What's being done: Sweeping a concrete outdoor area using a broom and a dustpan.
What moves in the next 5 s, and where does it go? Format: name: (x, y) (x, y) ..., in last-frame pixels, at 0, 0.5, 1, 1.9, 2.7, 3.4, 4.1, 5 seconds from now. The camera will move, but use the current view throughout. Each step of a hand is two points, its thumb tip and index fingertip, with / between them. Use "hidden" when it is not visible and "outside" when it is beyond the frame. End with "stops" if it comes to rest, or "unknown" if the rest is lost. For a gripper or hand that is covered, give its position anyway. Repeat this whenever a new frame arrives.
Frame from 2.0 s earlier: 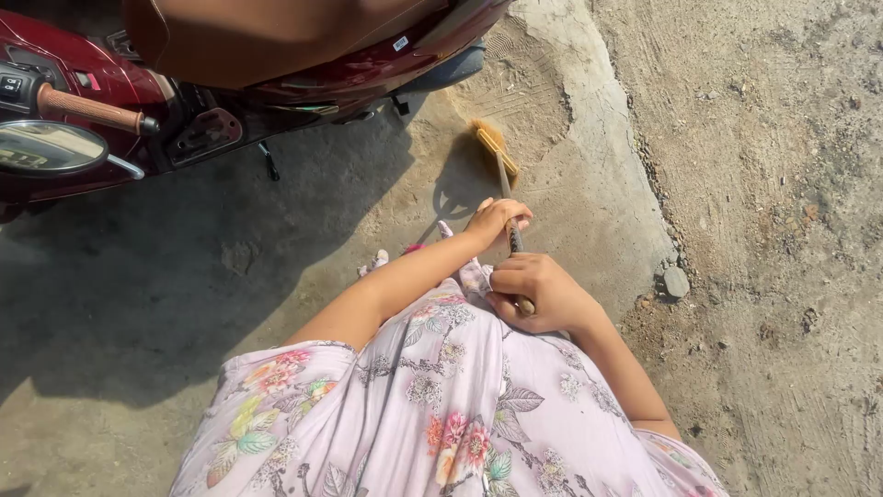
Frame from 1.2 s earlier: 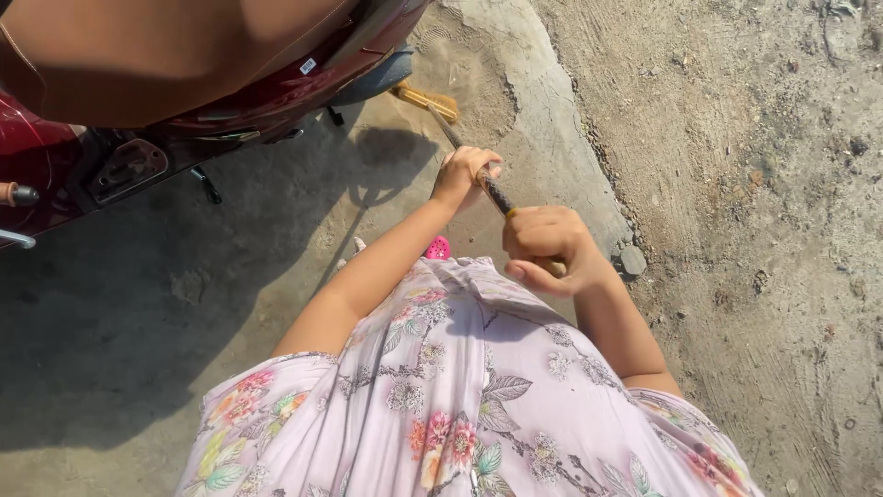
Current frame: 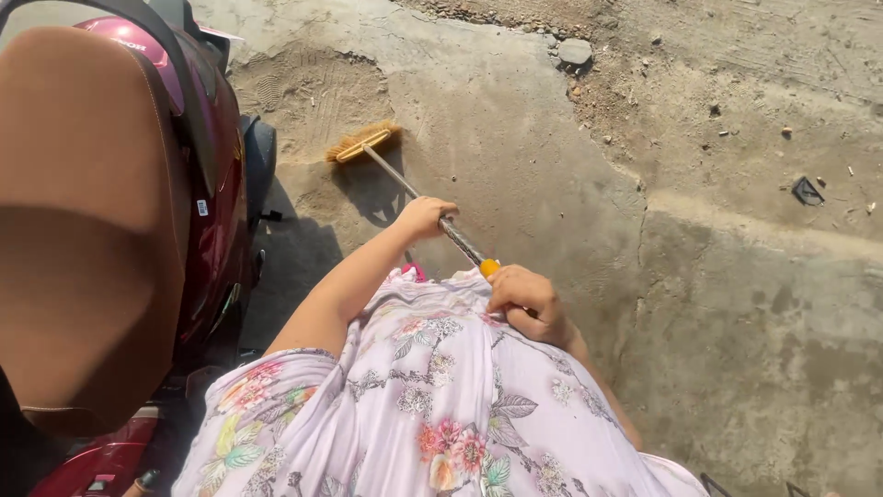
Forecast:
yellow broom with metal handle: (444, 222) (666, 394) (625, 338) (717, 369) (746, 268) (786, 164) (749, 86) outside
left hand: (444, 225)/(456, 212) (639, 397)/(662, 389) (609, 337)/(622, 325) (752, 465)/(755, 438) (732, 354)/(734, 351) (749, 231)/(761, 232) (713, 141)/(723, 136) (788, 7)/outside
right hand: (511, 310)/(497, 309) outside (754, 484)/(738, 471) outside outside outside outside outside

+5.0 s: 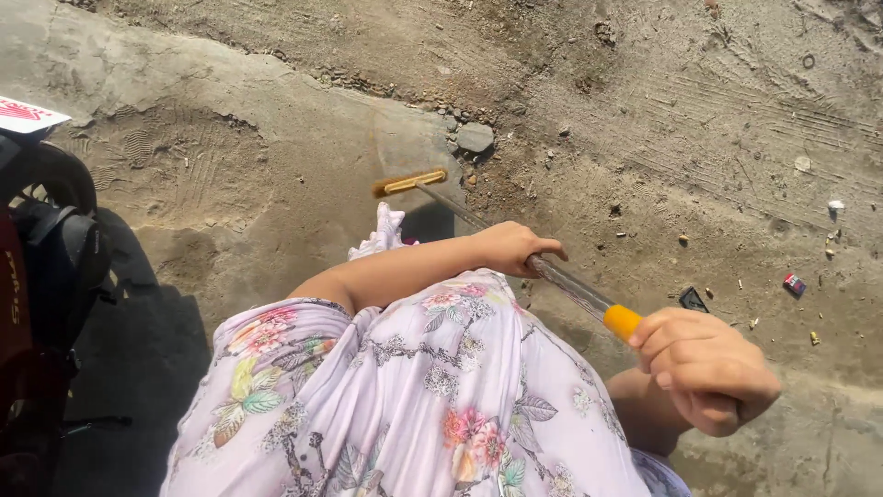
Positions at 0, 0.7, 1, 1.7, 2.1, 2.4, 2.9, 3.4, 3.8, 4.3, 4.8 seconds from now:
yellow broom with metal handle: (533, 261) (526, 119) (481, 241) (614, 185) (534, 185) (514, 5) (464, 165) outside (351, 158) (343, 44) outside
left hand: (532, 275)/(561, 252) (612, 114)/(604, 97) (499, 197)/(467, 182) (635, 142)/(624, 117) (520, 160)/(511, 146) outside (446, 138)/(434, 131) outside (367, 139)/(357, 126) (354, 17)/outside outside
right hand: (678, 368)/(664, 359) outside (553, 88)/(563, 90) outside (665, 93)/(665, 88) outside (543, 4)/(546, 4) outside outside outside outside

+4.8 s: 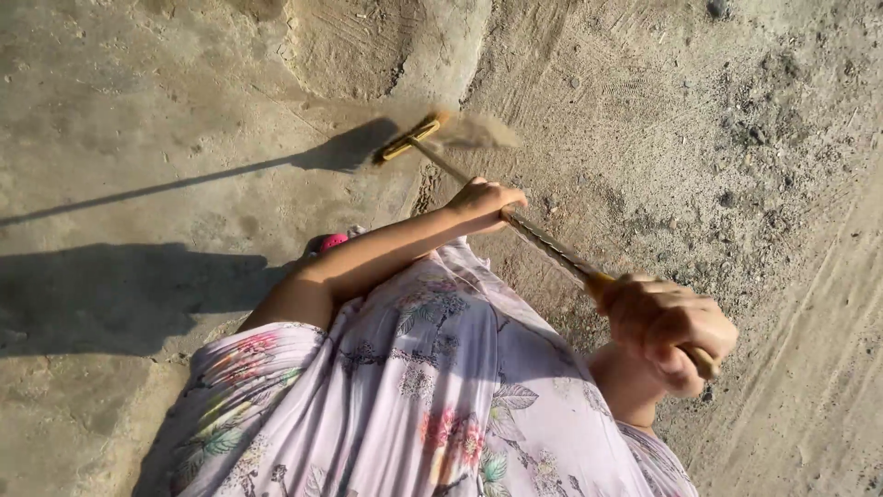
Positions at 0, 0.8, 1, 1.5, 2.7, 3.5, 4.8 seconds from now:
yellow broom with metal handle: (466, 181) (500, 226) (457, 214) (472, 190) (550, 33) outside outside
left hand: (513, 211)/(523, 205) (543, 258)/(554, 243) (497, 234)/(508, 223) (520, 209)/(536, 193) (573, 98)/(596, 78) outside outside
right hand: (664, 346)/(652, 361) (847, 460)/(784, 423) (642, 282)/(640, 300) (808, 322)/(761, 322) outside/(855, 30) outside outside

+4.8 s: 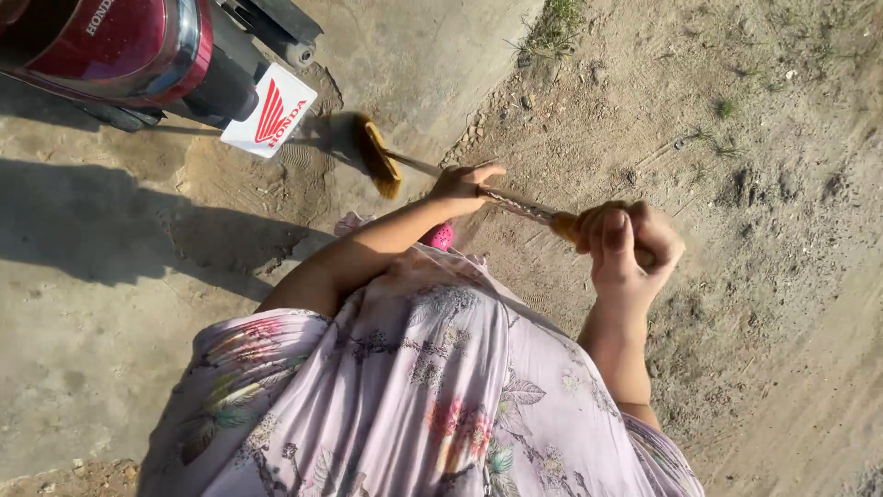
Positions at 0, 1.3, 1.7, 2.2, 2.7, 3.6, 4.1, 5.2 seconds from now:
yellow broom with metal handle: (439, 173) outside outside outside (610, 86) (637, 91) (693, 34) outside
left hand: (493, 193)/(504, 171) outside outside outside (689, 35)/(664, 26) (643, 70)/(640, 61) (699, 38)/(696, 14) outside
right hand: (627, 220)/(622, 256) outside outside outside outside outside/(862, 24) outside outside

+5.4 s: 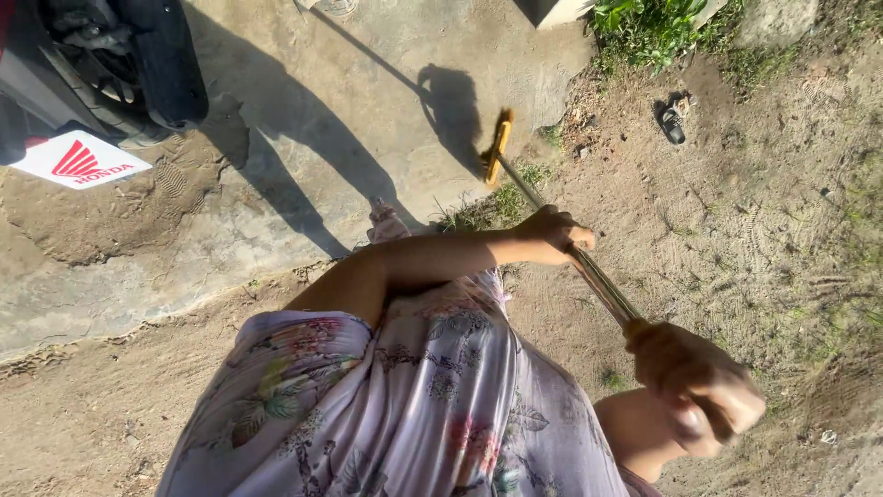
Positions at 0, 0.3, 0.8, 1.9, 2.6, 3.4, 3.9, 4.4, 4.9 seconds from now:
yellow broom with metal handle: (541, 207) (480, 167) (709, 153) outside outside outside outside (798, 27) (793, 37)
left hand: (577, 255)/(583, 249) (513, 198)/(497, 194) (718, 190)/(732, 177) outside outside (719, 21)/(720, 11) outside (817, 69)/(816, 60) (800, 72)/(779, 78)
right hand: (681, 398)/(666, 399) (716, 217)/(693, 238) outside outside outside outside outside outside outside

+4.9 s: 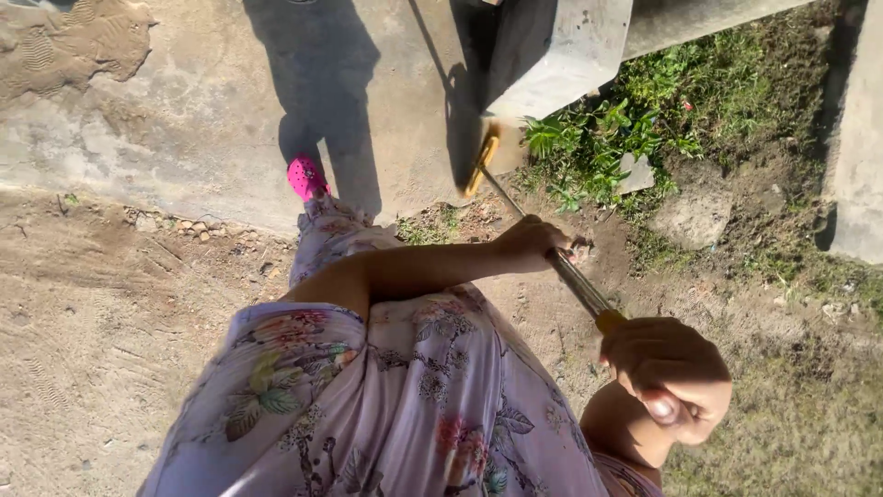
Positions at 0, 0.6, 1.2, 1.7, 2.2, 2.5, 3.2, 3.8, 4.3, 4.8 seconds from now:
yellow broom with metal handle: (524, 218) (454, 226) (174, 294) (35, 278) outside outside outside outside outside outside
left hand: (568, 261)/(552, 256) (533, 243)/(519, 242) (301, 271)/(300, 261) (180, 246)/(184, 242) (156, 151)/(157, 146) (33, 181)/(38, 173) outside outside outside outside
right hand: (647, 384)/(643, 391) (603, 417)/(619, 402) (287, 400)/(278, 415) (67, 366)/(44, 369) outside outside outside outside outside unknown

